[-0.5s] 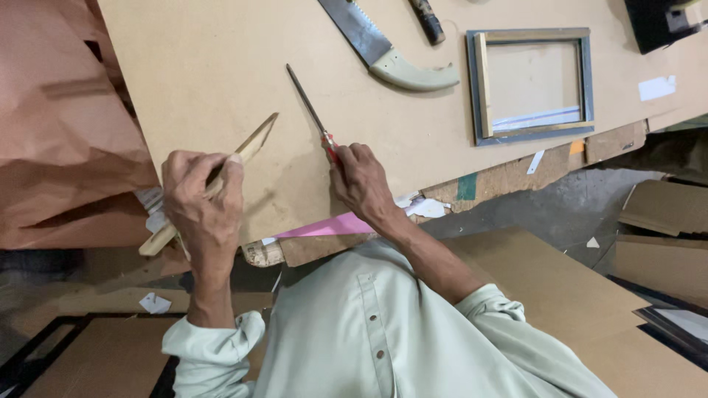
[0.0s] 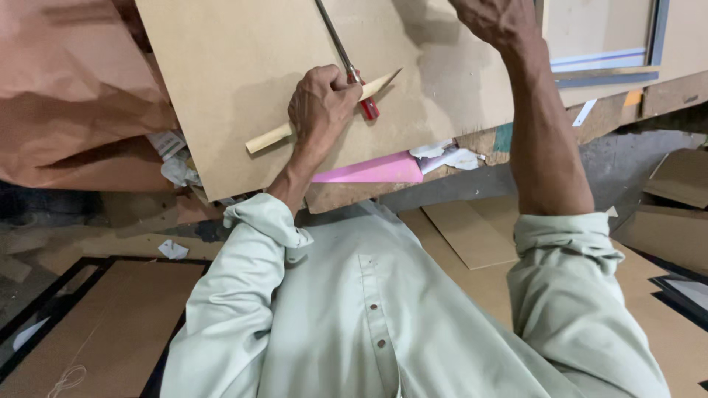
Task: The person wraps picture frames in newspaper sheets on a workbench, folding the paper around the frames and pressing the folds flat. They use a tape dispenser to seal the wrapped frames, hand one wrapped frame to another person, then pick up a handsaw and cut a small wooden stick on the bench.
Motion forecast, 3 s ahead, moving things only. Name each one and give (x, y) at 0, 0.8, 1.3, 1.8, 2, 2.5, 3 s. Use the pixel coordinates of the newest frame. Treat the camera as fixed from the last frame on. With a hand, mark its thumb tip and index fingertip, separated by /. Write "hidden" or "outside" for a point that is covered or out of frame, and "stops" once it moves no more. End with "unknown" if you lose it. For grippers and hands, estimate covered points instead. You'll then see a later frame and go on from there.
light wooden stick: (324, 112) (327, 98) (325, 96) (326, 116) (326, 124) (331, 135) (342, 90)
handsaw with pale handle: (410, 37) (398, 145) (399, 161) (394, 136) (409, 154) (524, 153) (462, 149)
left hand: (355, 86)/(339, 99) (356, 72)/(339, 74) (361, 63)/(338, 67) unknown
right hand: (446, 3)/(462, 2) (404, 189)/(412, 178) (404, 198)/(413, 188) (405, 188)/(412, 181) (416, 204)/(428, 201) (484, 214)/(502, 209) (450, 214)/(464, 209)

